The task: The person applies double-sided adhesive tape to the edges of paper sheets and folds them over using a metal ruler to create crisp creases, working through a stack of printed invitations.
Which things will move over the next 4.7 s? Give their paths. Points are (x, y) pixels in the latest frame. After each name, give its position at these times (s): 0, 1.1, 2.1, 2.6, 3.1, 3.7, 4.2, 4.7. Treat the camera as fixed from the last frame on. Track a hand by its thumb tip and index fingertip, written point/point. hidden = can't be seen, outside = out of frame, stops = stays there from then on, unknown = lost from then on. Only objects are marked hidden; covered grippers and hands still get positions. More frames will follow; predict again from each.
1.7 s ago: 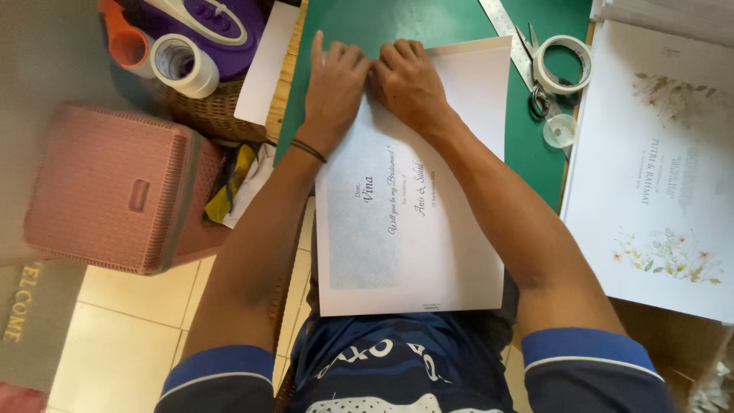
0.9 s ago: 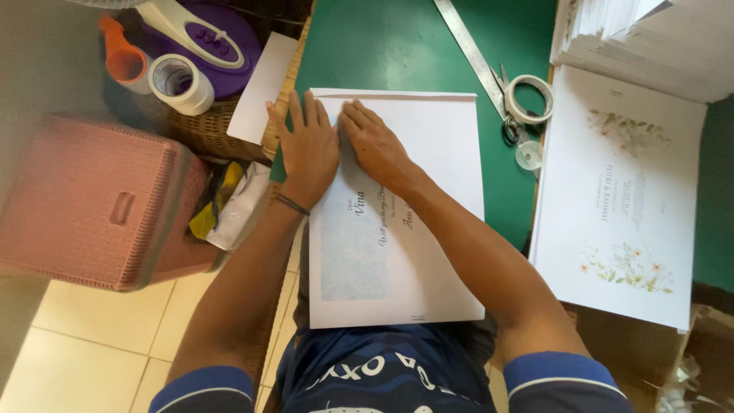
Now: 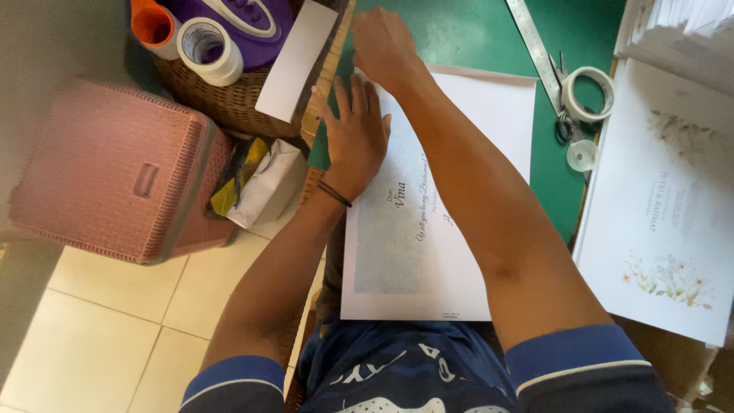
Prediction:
white invitation sheet with blue panel: (427, 201) (438, 202) (431, 211) (434, 211) (440, 212) (437, 211) (434, 218) (428, 205)
left hand: (389, 116)/(366, 80) (388, 117)/(365, 87) (378, 104)/(361, 97) (379, 102)/(362, 87) (388, 107)/(369, 94) (396, 102)/(406, 75) (411, 176)/(389, 129) (415, 351)/(463, 282)
right hand: (357, 53)/(366, 47) (599, 115)/(599, 113) unknown

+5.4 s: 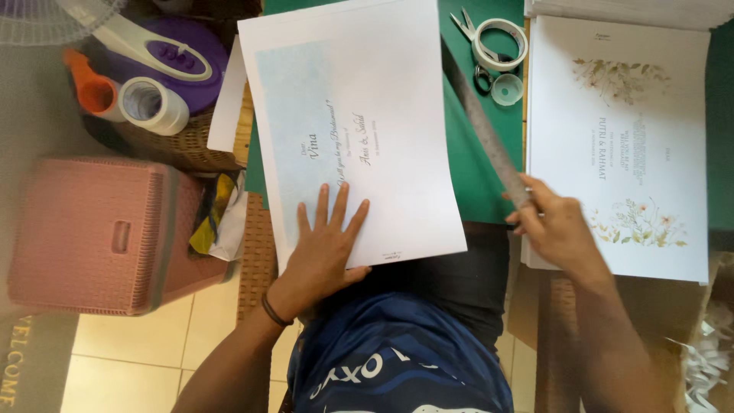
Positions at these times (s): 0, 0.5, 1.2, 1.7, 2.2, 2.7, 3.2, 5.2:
white invitation sheet with blue panel: (350, 135) (344, 86) (346, 96) (353, 113) (353, 113) (353, 113) (353, 113) (332, 127)
metal ruler: (486, 132) (392, 95) (373, 107) (375, 120) (380, 130) (383, 126) (380, 131) (371, 135)
left hand: (365, 272)/(366, 201) (375, 160)/(344, 90) (353, 30)/(337, 6) (348, 34)/(338, 49) (363, 55)/(341, 61) (370, 128)/(343, 98) (368, 129)/(339, 98) (370, 139)/(357, 48)
right hand: (523, 205)/(516, 171) (411, 244)/(412, 185) (384, 235)/(397, 204) (383, 231)/(398, 175) (382, 231)/(398, 182) (380, 227)/(399, 180) (382, 226)/(399, 182) (382, 15)/(381, 13)

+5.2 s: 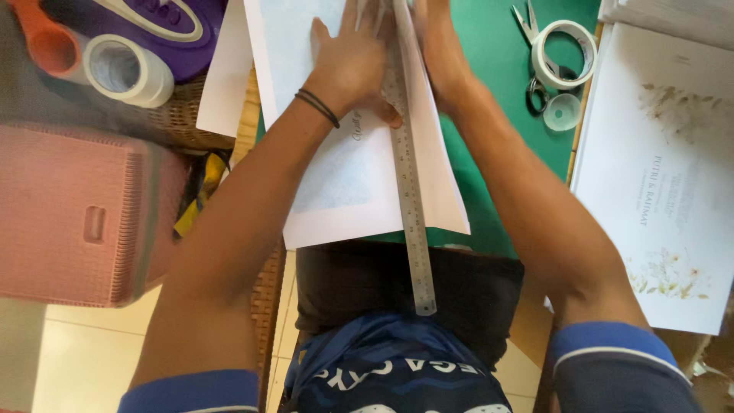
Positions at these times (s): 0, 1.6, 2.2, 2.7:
white invitation sheet with blue panel: (350, 115) (326, 106) (332, 107) (337, 92)
metal ruler: (403, 143) (392, 130) (380, 133) (389, 124)
small round translucent lid: (562, 112) (562, 112) (421, 117) hidden
left hand: (390, 126)/(387, 7) (410, 144)/(396, 60) (395, 197)/(380, 74) (397, 195)/(375, 69)
right hand: outside (423, 213)/(420, 179) (423, 139)/(405, 127) (404, 62)/(416, 60)

